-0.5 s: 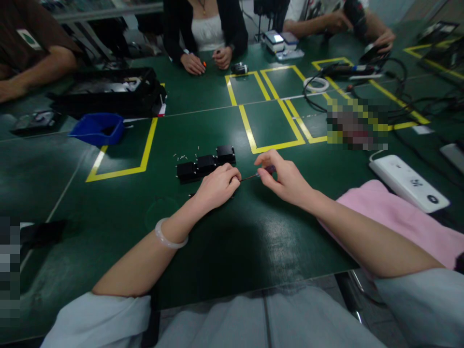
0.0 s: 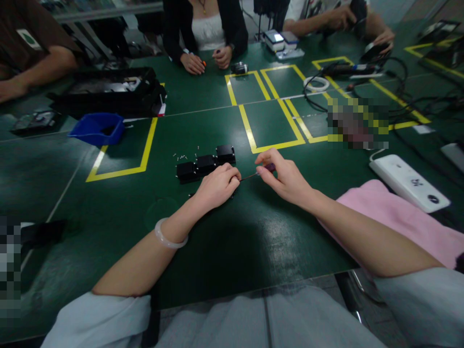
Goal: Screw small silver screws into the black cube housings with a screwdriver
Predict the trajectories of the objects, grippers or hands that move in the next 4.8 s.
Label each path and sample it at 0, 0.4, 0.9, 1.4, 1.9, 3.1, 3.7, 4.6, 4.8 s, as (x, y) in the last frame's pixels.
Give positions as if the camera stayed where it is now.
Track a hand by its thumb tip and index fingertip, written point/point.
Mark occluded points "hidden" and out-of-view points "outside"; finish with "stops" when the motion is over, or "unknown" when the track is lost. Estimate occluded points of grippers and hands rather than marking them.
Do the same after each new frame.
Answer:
left hand: (237, 177)/(239, 182) (235, 177)/(242, 181) (236, 178)/(243, 182) (236, 179)/(242, 183) (240, 182)/(243, 184) (240, 186)/(242, 184) stops

